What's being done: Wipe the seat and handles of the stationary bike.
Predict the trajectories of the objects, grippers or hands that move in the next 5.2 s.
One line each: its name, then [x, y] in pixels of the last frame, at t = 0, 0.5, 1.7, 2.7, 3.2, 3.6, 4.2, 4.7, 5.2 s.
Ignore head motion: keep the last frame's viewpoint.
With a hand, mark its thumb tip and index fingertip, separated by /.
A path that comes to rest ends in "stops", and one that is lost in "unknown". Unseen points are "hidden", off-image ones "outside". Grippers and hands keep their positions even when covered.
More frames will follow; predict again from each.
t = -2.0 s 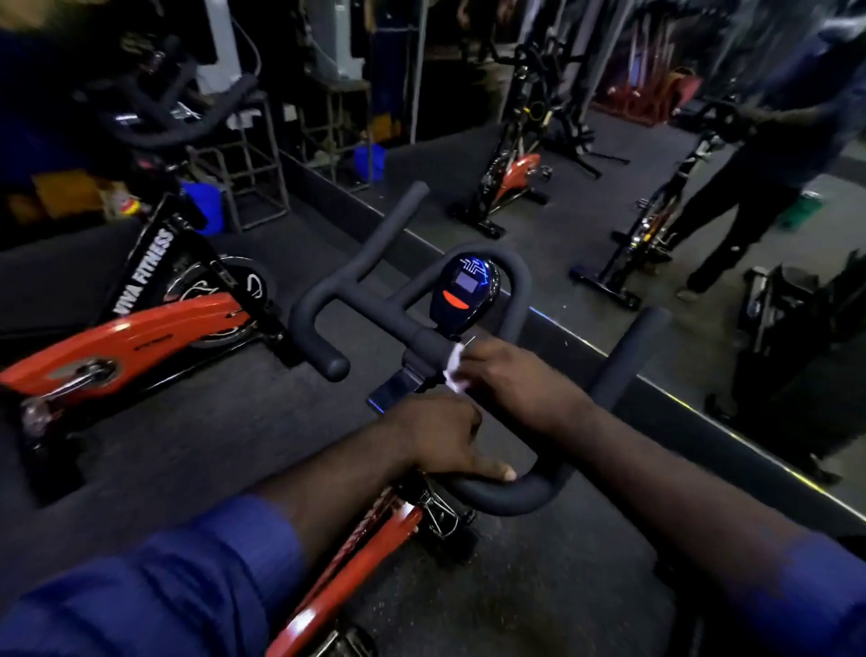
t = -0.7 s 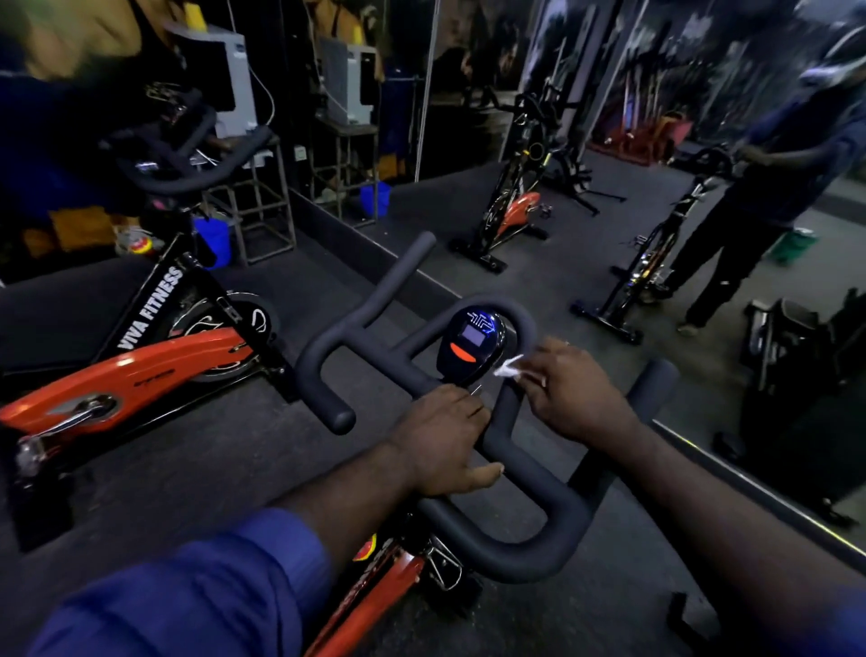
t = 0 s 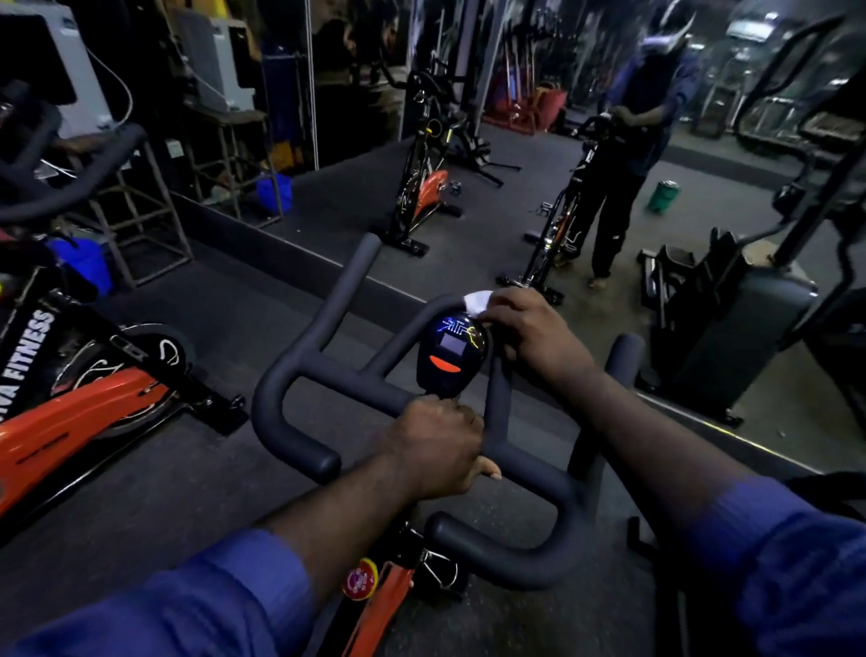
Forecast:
white cleaning wipe: [478, 302] [494, 299] [500, 446] [602, 447] [607, 486] [591, 438] [594, 384] [607, 351] [619, 339]
left hand: [488, 478]/[453, 443] [495, 465]/[468, 428] [498, 478]/[469, 425] [557, 457]/[532, 439] [562, 454]/[534, 437] [564, 452]/[534, 434] [562, 452]/[537, 434] [563, 455]/[537, 436] [569, 449]/[533, 437]
right hand: [499, 333]/[480, 323] [508, 316]/[495, 307] [533, 471]/[498, 454] [599, 477]/[588, 462] [607, 488]/[599, 485] [591, 461]/[592, 451] [603, 391]/[599, 393] [622, 372]/[617, 362] [641, 344]/[617, 330]

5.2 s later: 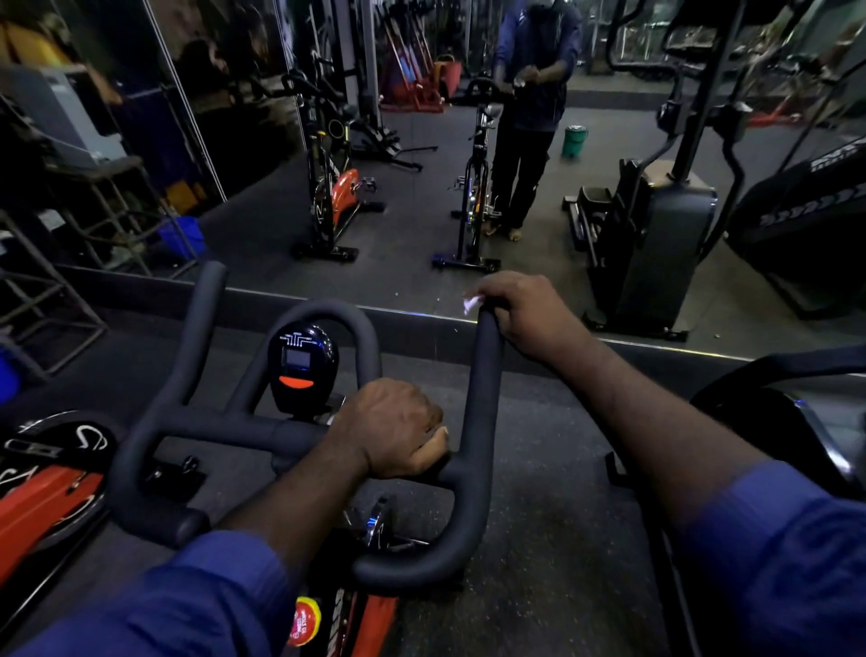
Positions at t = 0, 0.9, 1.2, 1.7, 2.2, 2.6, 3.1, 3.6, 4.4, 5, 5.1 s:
white cleaning wipe: [472, 303] [497, 420] [513, 319] [515, 324] [501, 447] [485, 423] [476, 352] [485, 320] [491, 461] [504, 435] [501, 467]
left hand: [445, 431]/[417, 427] [444, 429]/[410, 429] [447, 430]/[414, 429] [447, 428]/[414, 430] [445, 428]/[414, 431] [440, 429]/[412, 428] [442, 431]/[413, 427] [441, 433]/[413, 428] [439, 433]/[413, 432] [435, 432]/[416, 428] [429, 440]/[415, 438]
right hand: [493, 303]/[468, 295] [498, 451]/[496, 425] [511, 327]/[518, 303] [506, 335]/[509, 309] [495, 459]/[490, 437] [497, 442]/[485, 418] [482, 397]/[473, 386] [479, 373]/[459, 361] [489, 493]/[489, 454] [501, 448]/[499, 418] [495, 483]/[494, 452]

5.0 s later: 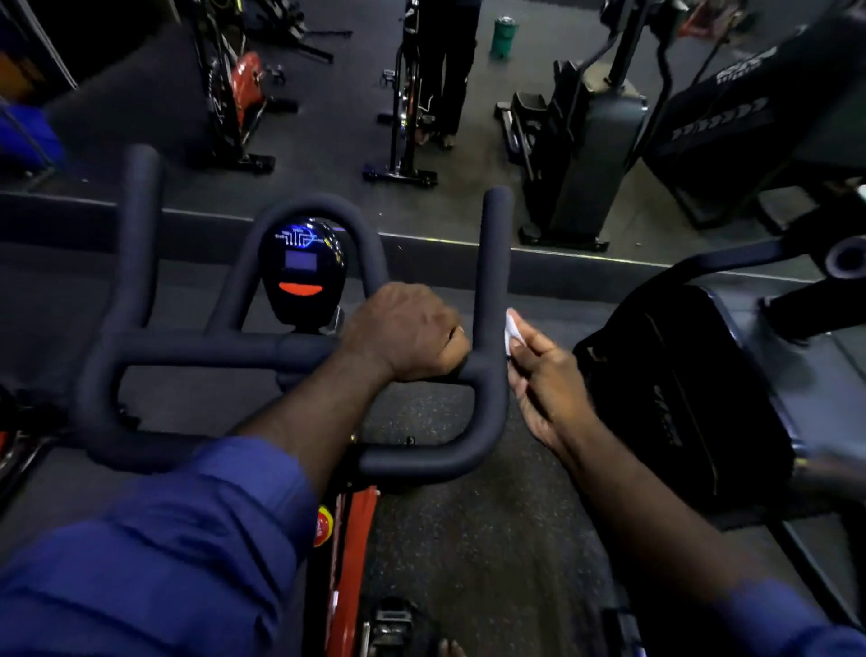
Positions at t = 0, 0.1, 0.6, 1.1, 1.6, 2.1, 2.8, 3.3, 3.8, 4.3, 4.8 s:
white cleaning wipe: [511, 331] [512, 360] [490, 465] outside hidden hidden hidden hidden outside outside [98, 101]
left hand: [456, 330]/[429, 330] [451, 338]/[432, 339] [393, 450]/[402, 441] outside unknown
right hand: [510, 343]/[505, 315] [508, 374]/[503, 347] [489, 482]/[482, 443] outside unknown

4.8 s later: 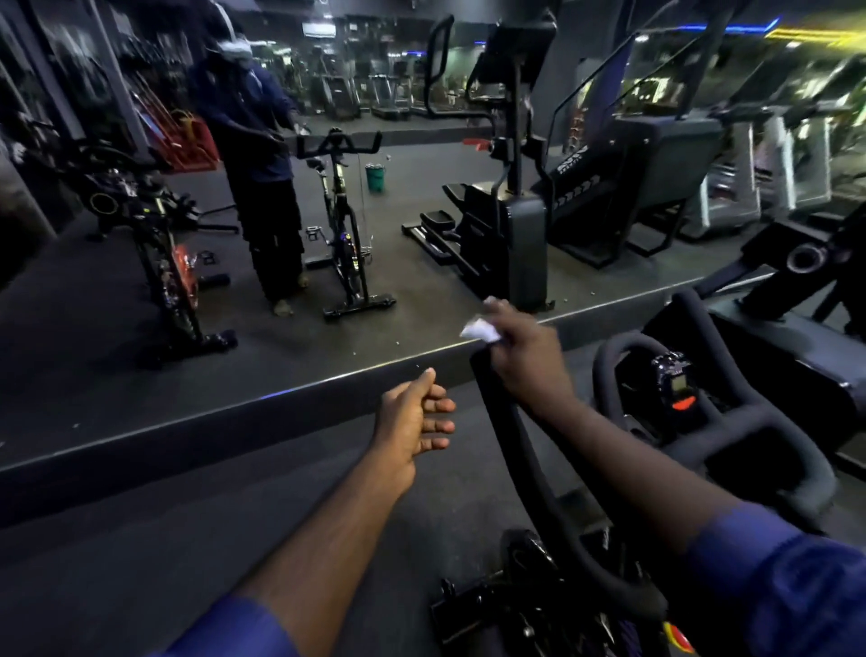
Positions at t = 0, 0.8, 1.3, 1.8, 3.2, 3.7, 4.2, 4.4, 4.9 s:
white cleaning wipe: [480, 331] [497, 368] [472, 378] [488, 398] [507, 369] [485, 371] [478, 369] [489, 418] [490, 350]
left hand: [433, 371]/[443, 393] [440, 310]/[459, 339] [473, 288]/[490, 336] [504, 286]/[504, 343] [513, 288]/[504, 351] [512, 287]/[513, 353] [503, 298]/[515, 367] [480, 294]/[503, 362] [470, 287]/[491, 343]
right hand: [492, 336]/[473, 328] [505, 389]/[490, 360] [498, 400]/[474, 371] [504, 436]/[485, 393] [504, 369]/[491, 381] [512, 414]/[489, 375] [491, 418]/[469, 400] [499, 453]/[496, 452] [490, 375]/[481, 358]

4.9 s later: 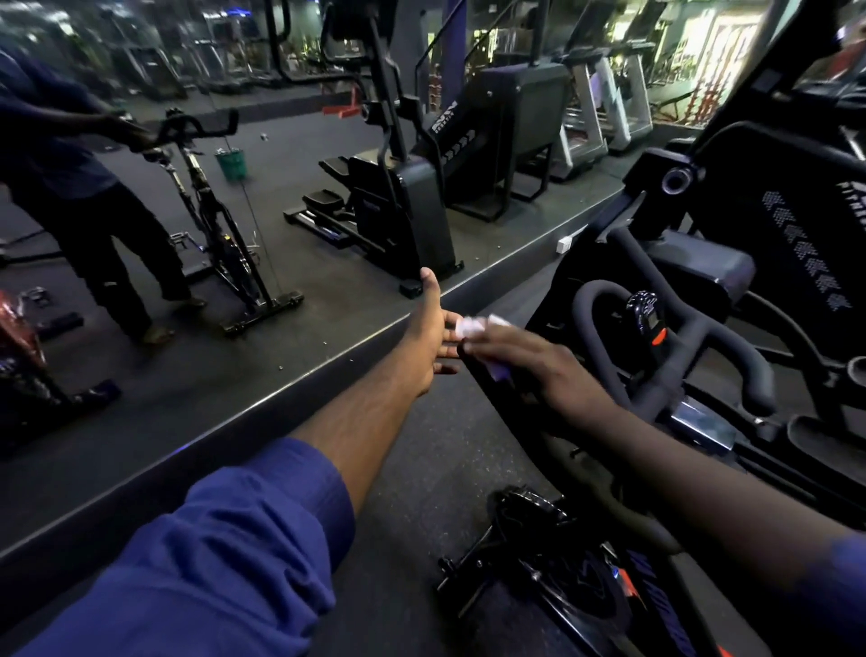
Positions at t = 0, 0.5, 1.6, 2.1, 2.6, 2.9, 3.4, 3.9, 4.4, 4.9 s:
white cleaning wipe: [483, 336] [536, 360] [488, 389] [526, 432] [574, 460] [627, 416] [626, 451] [648, 409] [674, 397] [615, 478]
left hand: [435, 271]/[470, 327] [495, 318]/[477, 365] [487, 341]/[481, 378] [524, 361]/[491, 375] [551, 399]/[521, 398] [561, 401]/[525, 394] [579, 423]/[530, 399] [587, 424]/[527, 403] [591, 424]/[528, 406] [592, 419]/[540, 401]
right hand: [492, 363]/[473, 347] [554, 364]/[521, 351] [527, 439]/[499, 430] [553, 476]/[533, 457] [598, 481]/[574, 451] [638, 474]/[607, 428] [661, 495]/[609, 447] [687, 448]/[648, 397] [707, 432]/[684, 391] [642, 544]/[608, 476]

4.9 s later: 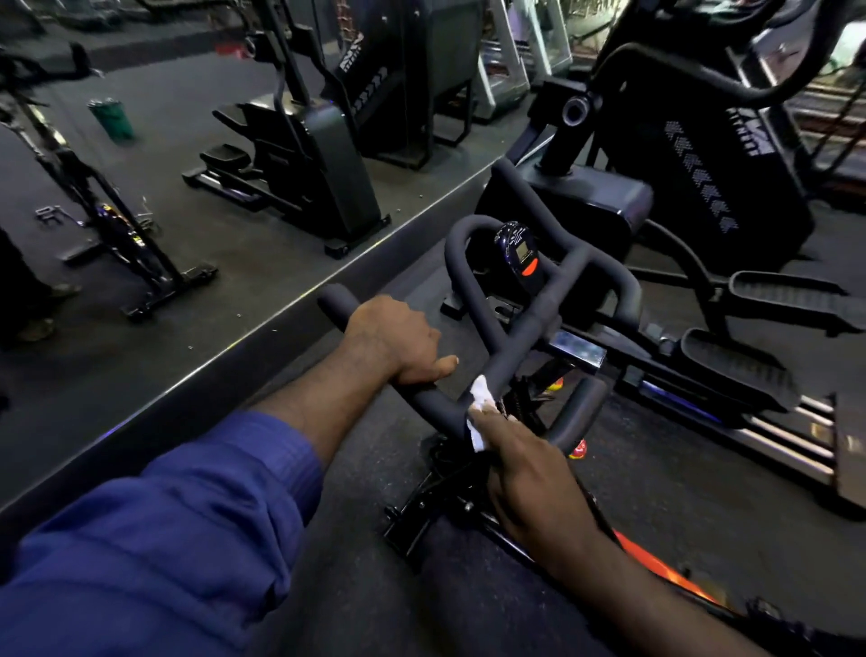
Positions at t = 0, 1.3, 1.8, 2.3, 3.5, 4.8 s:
white cleaning wipe: [480, 409] [563, 434] [588, 379] [558, 392] [564, 481] [507, 335]
left hand: [463, 355]/[420, 344] [526, 394]/[523, 365] [532, 390]/[529, 365] [532, 391]/[525, 366] [523, 396]/[513, 385] [449, 290]/[454, 295]
right hand: [504, 466]/[476, 408] [566, 446]/[547, 412] [602, 366]/[574, 375] [565, 387]/[557, 391] [585, 475]/[583, 454] [525, 319]/[509, 299]

